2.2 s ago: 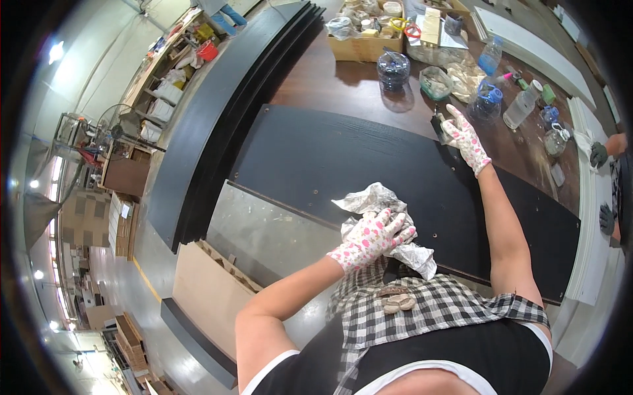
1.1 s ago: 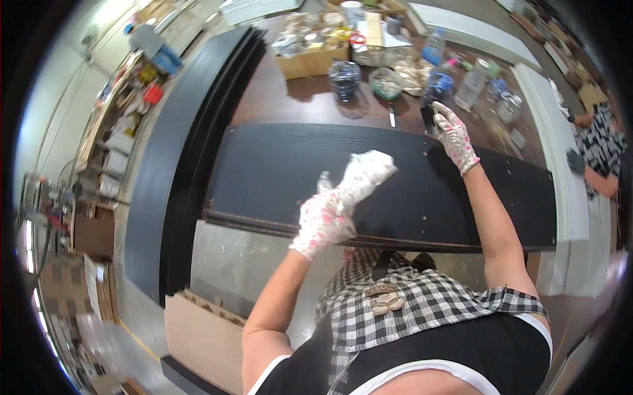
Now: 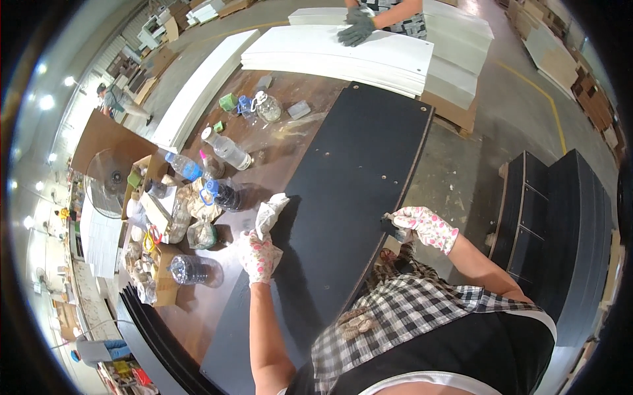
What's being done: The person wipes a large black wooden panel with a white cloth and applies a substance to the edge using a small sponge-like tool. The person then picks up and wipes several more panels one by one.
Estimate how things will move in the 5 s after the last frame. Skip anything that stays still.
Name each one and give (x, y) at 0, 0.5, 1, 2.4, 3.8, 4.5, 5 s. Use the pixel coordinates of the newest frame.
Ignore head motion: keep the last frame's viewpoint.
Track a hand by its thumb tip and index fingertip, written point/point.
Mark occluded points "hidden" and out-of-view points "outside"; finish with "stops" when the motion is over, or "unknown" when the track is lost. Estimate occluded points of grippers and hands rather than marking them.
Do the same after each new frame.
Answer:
white cloth rag: (265, 223) (258, 227) (260, 238) (215, 233) (183, 280) (200, 355) (265, 341)
small sanding sponge: (395, 228) (395, 224) (393, 212) (406, 216) (341, 193) (232, 285) (207, 352)
large black wooden panel: (324, 229) (323, 227) (324, 238) (306, 238) (319, 272) stops
left hand: (263, 233)/(257, 232) (261, 235)/(262, 235) (263, 246)/(265, 241) (229, 255)/(224, 236) (207, 278)/(194, 272) (213, 360)/(203, 356) (278, 357)/(271, 351)
right hand: (394, 221)/(389, 222) (395, 215)/(390, 213) (407, 205)/(377, 191) (407, 212)/(398, 209) (346, 184)/(332, 182) (231, 287)/(226, 283) (212, 355)/(208, 353)

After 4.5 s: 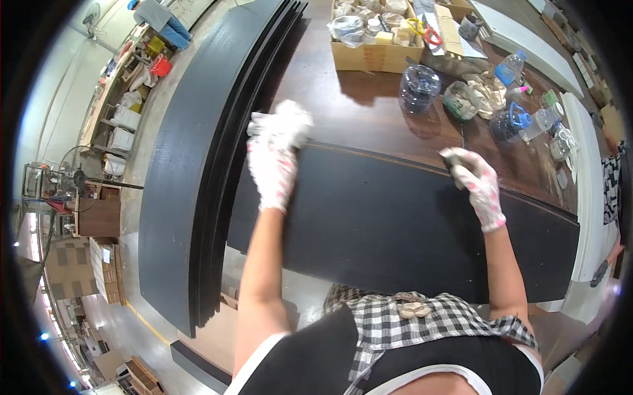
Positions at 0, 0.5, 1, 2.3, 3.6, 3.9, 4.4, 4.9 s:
white cloth rag: (284, 124) (391, 228) (393, 230) (388, 231) (388, 229) (388, 240) (388, 238) (421, 247)
small sanding sponge: (454, 168) (300, 136) (260, 129) (259, 140) (420, 157) (373, 161) (436, 173) (509, 200)
left hand: (287, 146)/(283, 129) (371, 251)/(372, 236) (373, 251)/(374, 235) (371, 246)/(369, 235) (362, 246)/(366, 237) (362, 252)/(364, 241) (358, 251)/(359, 245) (394, 258)/(392, 253)
right hand: (455, 169)/(450, 158) (300, 145)/(297, 136) (262, 132)/(263, 127) (262, 149)/(264, 143) (418, 170)/(415, 160) (371, 174)/(370, 163) (433, 182)/(431, 175) (503, 208)/(505, 200)

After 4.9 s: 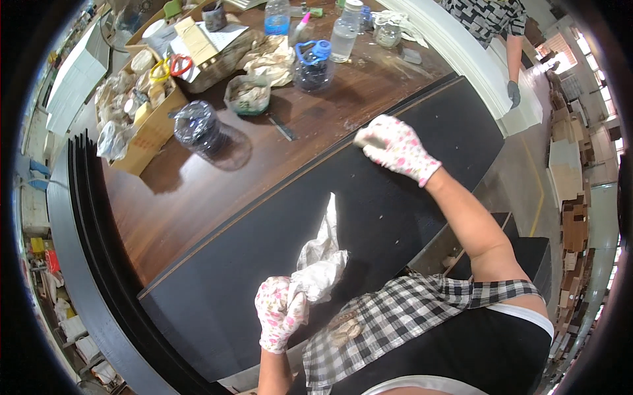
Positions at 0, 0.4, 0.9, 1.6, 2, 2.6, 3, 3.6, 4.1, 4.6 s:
white cloth rag: (319, 265) (377, 200) (377, 196) (424, 211) (405, 227) (345, 256) (354, 231) (409, 186) (409, 166) (404, 165)
small sanding sponge: (365, 139) (439, 93) (441, 86) (354, 133) (270, 190) (162, 267) (363, 119) (355, 138) (420, 98) (460, 76)
left hand: (305, 297)/(301, 294) (374, 235)/(363, 231) (374, 223)/(356, 217) (407, 237)/(392, 241) (396, 249)/(385, 247) (343, 273)/(335, 266) (345, 259)/(338, 254) (394, 208)/(399, 187) (400, 182)/(402, 162) (398, 178)/(400, 165)
right hand: (366, 151)/(361, 143) (440, 99)/(438, 93) (443, 89)/(440, 85) (353, 149)/(346, 142) (284, 193)/(274, 187) (172, 269)/(169, 266) (366, 134)/(358, 127) (375, 141)/(368, 136) (428, 99)/(424, 97) (457, 80)/(455, 80)

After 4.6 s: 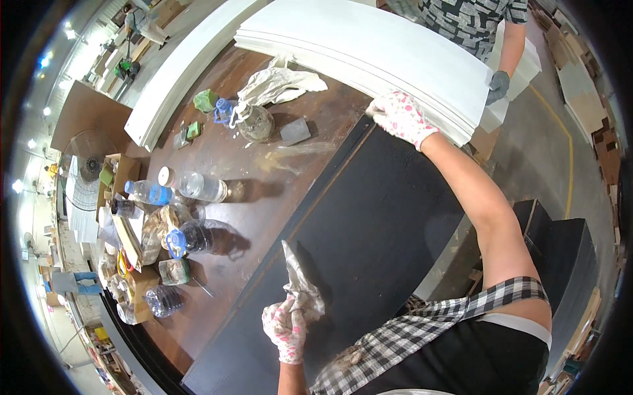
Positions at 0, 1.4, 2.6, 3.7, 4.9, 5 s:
white cloth rag: (303, 292) (365, 120) (181, 358) (370, 248) (439, 276) (439, 284)
small sanding sponge: (374, 112) (410, 164) (387, 232) (367, 111) (466, 184) (455, 193)
left hand: (296, 310)/(293, 301) (367, 130)/(360, 129) (178, 351)/(179, 347) (354, 249)/(352, 245) (438, 284)/(444, 271) (425, 297)/(434, 281)
right hand: (370, 124)/(369, 121) (413, 175)/(415, 162) (384, 229)/(384, 213) (376, 120)/(370, 113) (462, 199)/(470, 187) (451, 207)/(459, 195)

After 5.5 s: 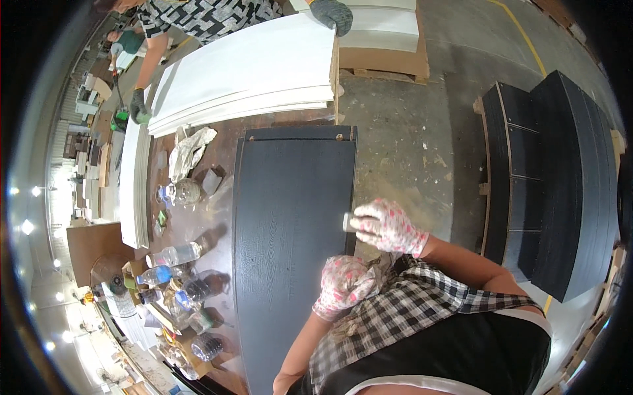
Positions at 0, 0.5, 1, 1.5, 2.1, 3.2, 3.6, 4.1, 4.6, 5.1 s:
white cloth rag: (378, 272) (380, 285) (364, 338) (359, 366) (366, 362) (373, 350) (358, 359) (305, 379) (309, 326) (343, 158)
small sanding sponge: (351, 222) (348, 186) (342, 232) (326, 293) (306, 369) outside (316, 356) (348, 285) (393, 275) (441, 253)
left hand: (373, 281)/(367, 273) (377, 301)/(371, 296) (359, 351)/(356, 345) (354, 372)/(353, 364) (364, 364)/(364, 361) (362, 352)/(350, 348) (348, 358)/(356, 357) (308, 390)/(303, 385) (331, 343)/(319, 330) (352, 179)/(345, 152)
right hand: (360, 222)/(352, 210) (356, 207)/(346, 191) (344, 253)/(338, 243) (330, 305)/(323, 301) (316, 367)/(307, 367) outside (326, 356)/(317, 357) (355, 289)/(353, 284) (397, 274)/(397, 265) (441, 253)/(443, 246)

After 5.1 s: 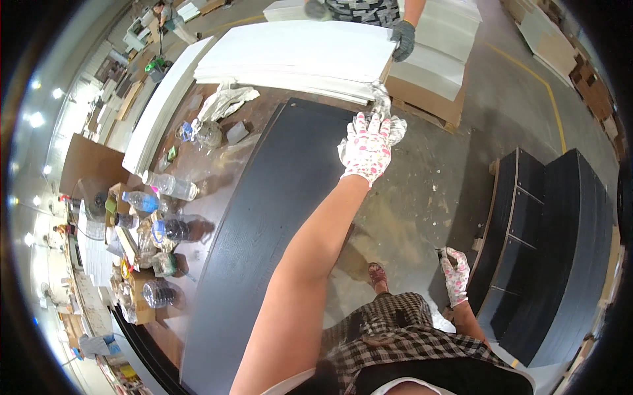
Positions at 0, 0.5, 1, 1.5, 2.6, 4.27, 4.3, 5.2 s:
white cloth rag: (381, 126) (299, 275) (197, 388) (207, 327) (321, 200) (359, 174) (359, 180) outside
small sanding sponge: (444, 257) (413, 192) (325, 222) (345, 215) (390, 166) (411, 136) (403, 135) (190, 286)
left hand: (384, 147)/(383, 123) (313, 315)/(301, 293) (206, 379)/(201, 373) (224, 340)/(222, 337) (308, 220)/(295, 199) (362, 186)/(356, 162) (365, 193)/(360, 168) outside
right hand: (444, 257)/(448, 249) (414, 193)/(413, 181) (331, 224)/(325, 209) (348, 220)/(339, 205) (392, 173)/(390, 157) (415, 142)/(412, 129) (407, 140)/(404, 125) (194, 288)/(180, 277)

